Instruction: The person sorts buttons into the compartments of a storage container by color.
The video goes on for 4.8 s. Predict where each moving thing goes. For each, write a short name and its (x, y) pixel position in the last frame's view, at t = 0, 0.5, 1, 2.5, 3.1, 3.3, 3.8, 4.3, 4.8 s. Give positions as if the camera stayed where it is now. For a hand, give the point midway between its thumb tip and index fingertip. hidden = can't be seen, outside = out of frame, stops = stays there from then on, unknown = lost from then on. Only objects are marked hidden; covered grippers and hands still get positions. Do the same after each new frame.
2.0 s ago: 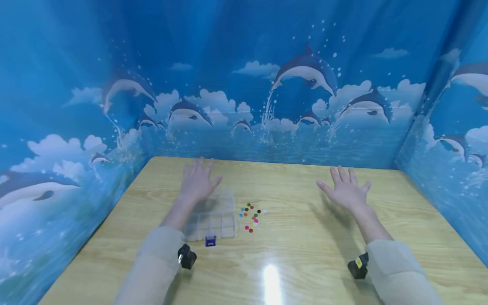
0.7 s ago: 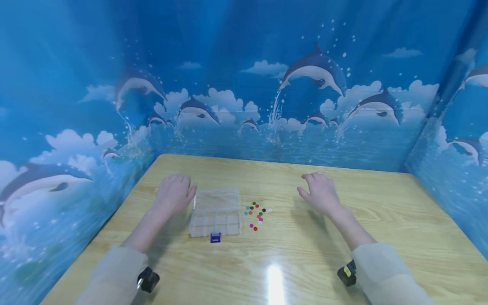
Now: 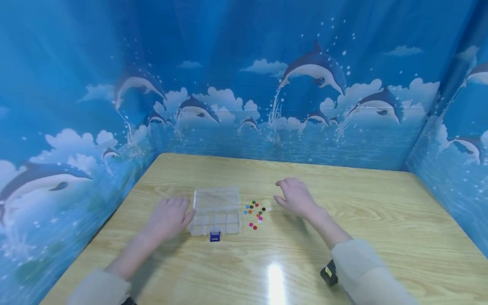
dark green button: (254, 202) (254, 202) (254, 202) (254, 203) (253, 203) (253, 204) (254, 202) (260, 191) (248, 187)
left hand: (190, 208) (192, 221) (194, 227) stops
right hand: (275, 191) (265, 194) (259, 199) (253, 200) (253, 203) (253, 203) (255, 202) (260, 190) (249, 187)

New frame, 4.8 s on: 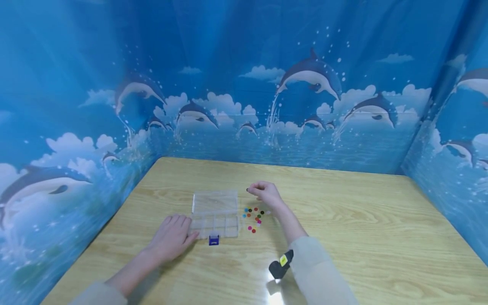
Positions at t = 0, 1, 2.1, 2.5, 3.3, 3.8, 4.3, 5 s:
dark green button: (247, 190) (213, 201) (200, 213) (198, 217) (201, 222) stops
right hand: (248, 190) (214, 202) (200, 213) (198, 217) (204, 205) (217, 196) (234, 190) (248, 194)

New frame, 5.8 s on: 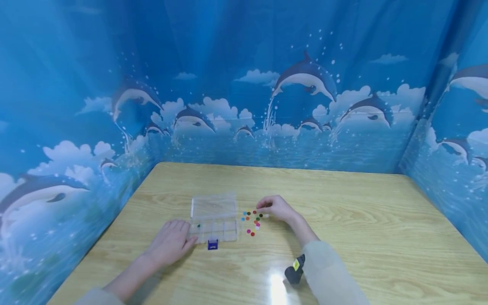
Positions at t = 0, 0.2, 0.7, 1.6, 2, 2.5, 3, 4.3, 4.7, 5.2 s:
dark green button: (257, 219) (257, 219) (257, 218) (257, 213) (258, 207) (248, 200) (236, 203) (205, 214) (199, 217) (199, 219)
right hand: (256, 210) (256, 214) (256, 218) (257, 215) (258, 207) (249, 201) (237, 203) (204, 214) (200, 217) (198, 220)

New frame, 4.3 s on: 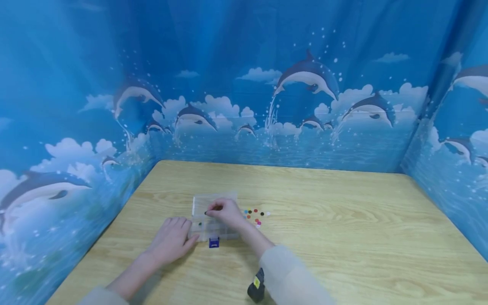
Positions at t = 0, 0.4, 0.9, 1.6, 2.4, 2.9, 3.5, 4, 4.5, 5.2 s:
dark green button: (206, 213) (201, 215) (200, 218) (200, 220) (200, 225) stops
right hand: (205, 212) (201, 215) (199, 218) (198, 219) (212, 205) (225, 201) (241, 201) (248, 203) (246, 207) (245, 211)

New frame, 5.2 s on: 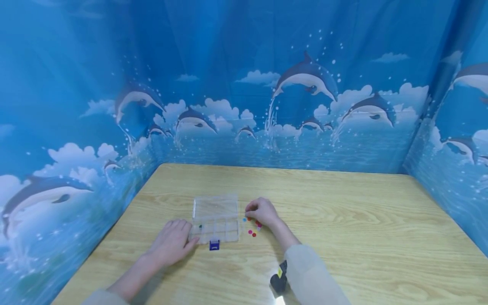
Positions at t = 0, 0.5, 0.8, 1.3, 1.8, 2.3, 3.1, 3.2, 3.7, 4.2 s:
light blue button: (246, 214) (246, 214) (247, 214) (246, 214) (248, 210) (249, 204) (239, 201) (237, 201) (227, 204) (214, 210)
right hand: (245, 213) (245, 214) (246, 215) (246, 214) (248, 209) (249, 204) (239, 201) (237, 201) (227, 204) (215, 210)

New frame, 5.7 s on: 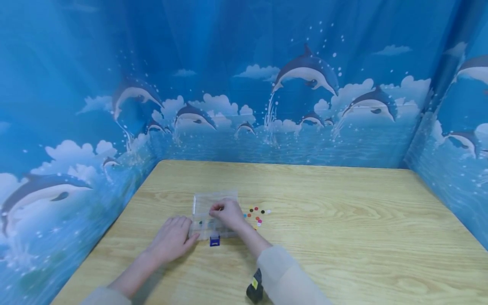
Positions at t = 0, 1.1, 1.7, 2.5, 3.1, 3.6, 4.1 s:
right hand: (209, 213) (236, 200) (252, 198) (247, 207) (243, 213) stops

